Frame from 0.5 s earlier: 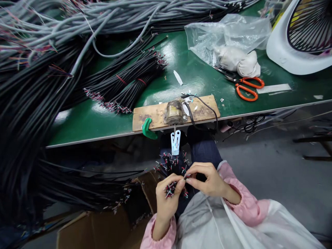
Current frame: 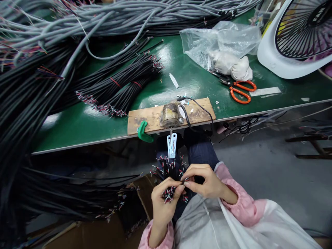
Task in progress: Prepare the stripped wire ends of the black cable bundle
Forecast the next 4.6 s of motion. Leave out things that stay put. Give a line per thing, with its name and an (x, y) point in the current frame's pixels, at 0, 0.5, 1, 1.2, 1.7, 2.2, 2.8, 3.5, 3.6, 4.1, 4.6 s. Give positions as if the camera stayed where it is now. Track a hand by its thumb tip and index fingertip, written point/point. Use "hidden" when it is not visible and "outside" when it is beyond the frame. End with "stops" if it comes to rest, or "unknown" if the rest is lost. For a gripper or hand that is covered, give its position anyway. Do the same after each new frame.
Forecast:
black cable bundle with stripped ends: (170, 180) (173, 178) (170, 176) (165, 172) (170, 186) (158, 177) (155, 177) (157, 180) (157, 180) (156, 176) (142, 172)
left hand: (183, 184)/(184, 188) (183, 182)/(184, 182) (178, 175)/(178, 177) (173, 172)/(173, 174) (187, 198)/(190, 193) (171, 172)/(174, 176) (173, 171)/(173, 181) (174, 173)/(174, 184) (174, 173)/(174, 184) (174, 171)/(176, 178) (171, 165)/(170, 169)
right hand: (184, 183)/(180, 182) (182, 173)/(184, 179) (182, 162)/(185, 164) (193, 165)/(190, 168) (162, 178)/(159, 177) (173, 162)/(169, 164) (180, 160)/(174, 162) (177, 166)/(173, 164) (177, 167)/(173, 162) (173, 169)/(175, 172) (173, 135)/(165, 149)

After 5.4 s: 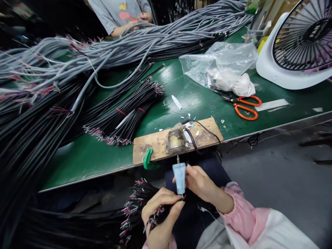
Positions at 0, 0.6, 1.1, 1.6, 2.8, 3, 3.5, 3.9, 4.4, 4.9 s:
black cable bundle with stripped ends: (153, 210) (159, 222) (158, 242) (161, 241) (165, 226) (165, 223) (167, 219) (161, 214) (161, 204) (162, 203)
left hand: (183, 198)/(181, 204) (187, 215)/(188, 222) (188, 225)/(189, 233) (188, 221)/(190, 226) (179, 215)/(180, 225) (180, 212)/(180, 217) (183, 209)/(184, 204) (182, 206)/(184, 216) (182, 196)/(188, 204) (184, 195)/(187, 203)
right hand: (187, 165)/(177, 185) (181, 210)/(191, 211) (185, 229)/(192, 223) (190, 211)/(192, 219) (185, 219)/(179, 214) (184, 211)/(181, 213) (179, 209)/(179, 207) (181, 169)/(183, 180) (180, 164)/(170, 183) (182, 165)/(172, 184)

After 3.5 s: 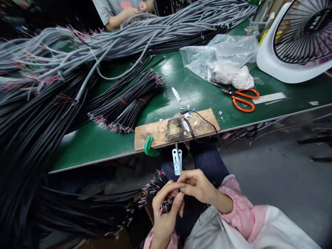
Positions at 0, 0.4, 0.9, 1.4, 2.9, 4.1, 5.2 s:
black cable bundle with stripped ends: (165, 198) (160, 192) (160, 184) (161, 183) (171, 203) (166, 195) (160, 181)
left hand: (181, 191)/(182, 187) (180, 187)/(181, 195) (180, 178)/(184, 185) (181, 178)/(184, 184) (186, 192)/(187, 195) (181, 192)/(185, 201) (180, 177)/(181, 181)
right hand: (177, 189)/(177, 190) (179, 154)/(181, 165) (178, 149)/(169, 166) (180, 150)/(171, 168) (183, 190)/(181, 192) (182, 191)/(180, 193) (179, 148)/(170, 163)

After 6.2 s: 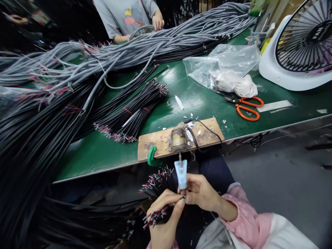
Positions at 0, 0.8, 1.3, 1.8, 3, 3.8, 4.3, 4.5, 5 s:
black cable bundle with stripped ends: (164, 199) (180, 216) (169, 216) (170, 215) (171, 214) (176, 214) (174, 217) (174, 217) (173, 213)
left hand: (184, 196)/(186, 202) (186, 226)/(188, 218) (179, 209)/(181, 213) (181, 207)/(184, 212) (182, 206)/(185, 213) (190, 210)/(192, 218) (185, 212)/(188, 218) (189, 210)/(190, 216) (188, 207)/(190, 214)
right hand: (185, 202)/(181, 194) (176, 200)/(170, 198) (183, 208)/(180, 207) (187, 203)/(186, 209) (189, 203)/(184, 207) (189, 199)/(190, 204) (188, 205)/(187, 208) (190, 204)/(185, 206) (193, 202)/(187, 206)

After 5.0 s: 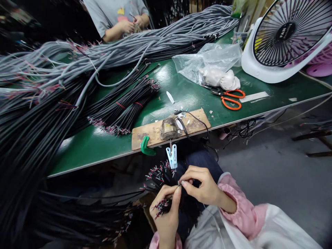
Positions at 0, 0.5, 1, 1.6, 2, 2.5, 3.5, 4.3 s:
left hand: (180, 188)/(181, 193) (180, 187)/(181, 193) (180, 187)/(181, 192) (180, 187)/(182, 192) (179, 186)/(181, 192) (176, 186)/(180, 198) (175, 187)/(178, 199) (173, 188)/(177, 192)
right hand: (183, 182)/(178, 186) (184, 179)/(179, 182) (183, 180)/(176, 180) (182, 180)/(177, 180) (182, 180)/(176, 182) (180, 182)/(176, 178) (176, 186)/(176, 180) (176, 190)/(175, 176)

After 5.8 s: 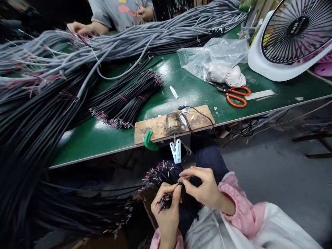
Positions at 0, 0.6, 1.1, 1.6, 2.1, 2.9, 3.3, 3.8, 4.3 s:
left hand: (179, 185)/(180, 193) (178, 185)/(179, 193) (178, 185)/(179, 193) (180, 185)/(180, 194) (172, 183)/(176, 189) (180, 185)/(181, 191) (181, 187)/(182, 197) (185, 186)/(184, 194) (185, 183)/(185, 191)
right hand: (183, 180)/(177, 179) (179, 179)/(175, 179) (182, 180)/(176, 180) (180, 180)/(176, 180) (184, 178)/(180, 178) (185, 169)/(183, 166) (184, 183)/(180, 174) (183, 181)/(181, 173) (188, 178)/(182, 173)

